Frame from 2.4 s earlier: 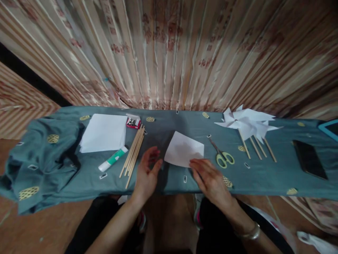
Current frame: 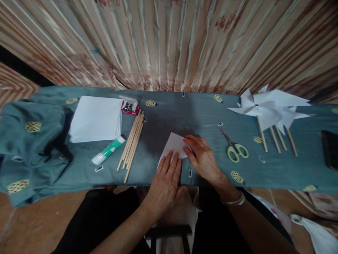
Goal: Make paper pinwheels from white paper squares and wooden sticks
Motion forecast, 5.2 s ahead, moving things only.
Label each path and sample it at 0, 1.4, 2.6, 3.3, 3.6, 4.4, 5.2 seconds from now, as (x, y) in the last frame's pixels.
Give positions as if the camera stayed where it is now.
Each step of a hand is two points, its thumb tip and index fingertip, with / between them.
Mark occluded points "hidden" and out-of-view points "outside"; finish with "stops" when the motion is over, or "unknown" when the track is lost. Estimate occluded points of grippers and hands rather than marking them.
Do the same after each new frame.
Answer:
white paper square: (175, 147) (176, 159) (186, 151) (191, 159) (188, 155) (185, 153) (185, 150)
left hand: (187, 185)/(182, 160) (156, 173)/(154, 174) (179, 171)/(185, 160) (178, 173)/(184, 170) (176, 169)/(180, 166) (174, 159)/(170, 145) (190, 172)/(192, 157)
right hand: (185, 148)/(181, 141) (215, 144)/(213, 133) (201, 165)/(193, 164) (206, 173)/(195, 167) (203, 169)/(196, 166) (201, 152)/(197, 152) (200, 149)/(196, 148)

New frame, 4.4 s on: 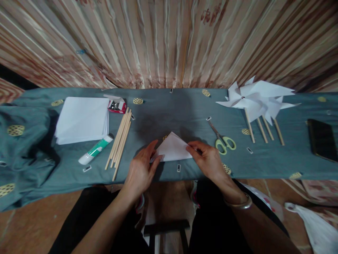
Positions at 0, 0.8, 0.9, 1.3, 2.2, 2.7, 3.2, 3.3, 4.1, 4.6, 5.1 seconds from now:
white paper square: (173, 149) (172, 146) (172, 146) (172, 146) (173, 146) (175, 148) (173, 150) (175, 148) (180, 145) (173, 150) (171, 145)
left hand: (161, 155)/(158, 142) (178, 167)/(179, 152) (179, 169)/(179, 153) (179, 170)/(179, 152) (180, 172)/(177, 152) (172, 176)/(171, 156) (149, 179)/(148, 161) (147, 179)/(147, 161) (159, 175)/(159, 157) (157, 163)/(149, 143) (160, 151)/(154, 136)
right hand: (188, 147)/(185, 147) (188, 144)/(185, 144) (187, 145)/(185, 144) (188, 145)/(185, 144) (178, 153)/(184, 137) (190, 154)/(195, 139) (202, 154)/(201, 141) (204, 154)/(200, 141) (209, 154)/(201, 144) (189, 153)/(189, 152) (196, 147)/(194, 147)

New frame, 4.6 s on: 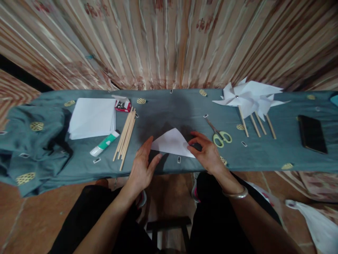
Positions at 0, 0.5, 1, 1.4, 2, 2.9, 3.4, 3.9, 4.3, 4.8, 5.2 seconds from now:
white paper square: (173, 143) (172, 138) (174, 140) (161, 125) (149, 122) (137, 119) (150, 120) (151, 121) stops
green-handled scissors: (218, 133) (218, 133) (218, 133) (216, 134) (214, 136) (177, 151) stops
left hand: (160, 154)/(152, 137) (162, 141)/(157, 131) (168, 143)/(165, 140) (154, 129)/(152, 130) (141, 127)/(142, 127) (131, 125)/(129, 125) (144, 128)/(142, 127) stops
right hand: (188, 146)/(189, 145) (194, 138)/(192, 139) (200, 135)/(198, 131) (217, 137)/(217, 133) (215, 141)/(217, 138) (179, 165)/(170, 150) (179, 162)/(170, 152) (179, 164)/(171, 155) (178, 166)/(171, 157) stops

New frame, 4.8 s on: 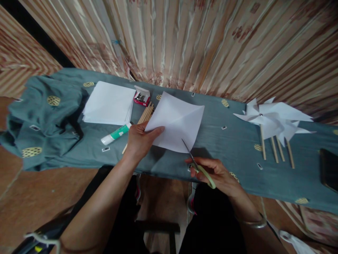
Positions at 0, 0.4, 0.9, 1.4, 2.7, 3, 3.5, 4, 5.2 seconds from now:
white paper square: (176, 122) (175, 121) (179, 125) (177, 123) (184, 130) (184, 130) (185, 131) (182, 130) (207, 130)
green-handled scissors: (194, 162) (193, 161) (195, 161) (194, 160) (197, 160) (196, 160) (196, 160) (196, 162) (240, 135)
left hand: (167, 129)/(163, 126) (167, 128)/(163, 126) (170, 131)/(165, 132) (169, 130)/(165, 129) (176, 135)/(172, 134) (175, 135)/(173, 133) (176, 136)/(173, 135) (173, 135)/(170, 134) (210, 162)/(197, 138)
right hand: (192, 176)/(185, 164) (191, 176)/(185, 164) (192, 175)/(185, 163) (191, 175)/(185, 164) (192, 174)/(198, 173) (191, 174)/(198, 173) (190, 175)/(193, 172) (193, 182)/(188, 170) (218, 139)/(224, 135)

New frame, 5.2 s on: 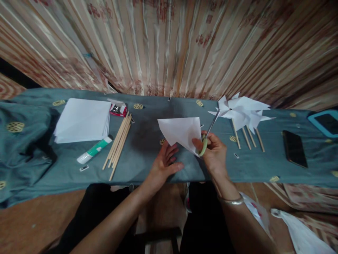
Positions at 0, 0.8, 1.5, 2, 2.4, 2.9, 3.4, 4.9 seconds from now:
white paper square: (182, 133) (156, 126) (148, 123) (153, 125) stops
green-handled scissors: (208, 134) (182, 154) (175, 164) stops
left hand: (185, 163)/(175, 142) (146, 131)/(144, 126) (139, 127)/(137, 119) (142, 130)/(140, 121) (143, 131)/(141, 122) stops
right hand: (191, 140)/(198, 135) (172, 160)/(173, 154) (168, 177)/(169, 171) stops

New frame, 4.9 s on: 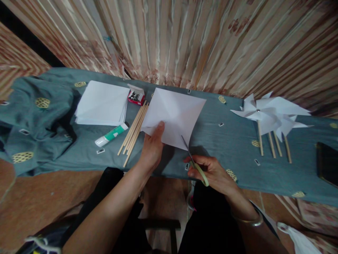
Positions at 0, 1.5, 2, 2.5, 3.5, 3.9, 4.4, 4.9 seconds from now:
white paper square: (173, 118) (182, 125) (183, 126) (181, 126) (169, 121) (197, 156) (205, 131) (196, 128)
green-handled scissors: (192, 160) (193, 158) (193, 157) (192, 157) (208, 161) (228, 141) (236, 137) (230, 135)
left hand: (162, 122)/(160, 113) (170, 129)/(168, 123) (170, 129)/(169, 123) (170, 130)/(167, 124) (159, 122)/(158, 115) (186, 149)/(186, 150) (180, 134)/(188, 136) (185, 131)/(186, 129)
right hand: (184, 172)/(183, 166) (184, 171)/(189, 170) (185, 169)/(194, 172) (184, 170)/(193, 172) (204, 175)/(200, 170) (217, 151)/(214, 144) (218, 137)/(218, 134) (210, 135)/(212, 133)

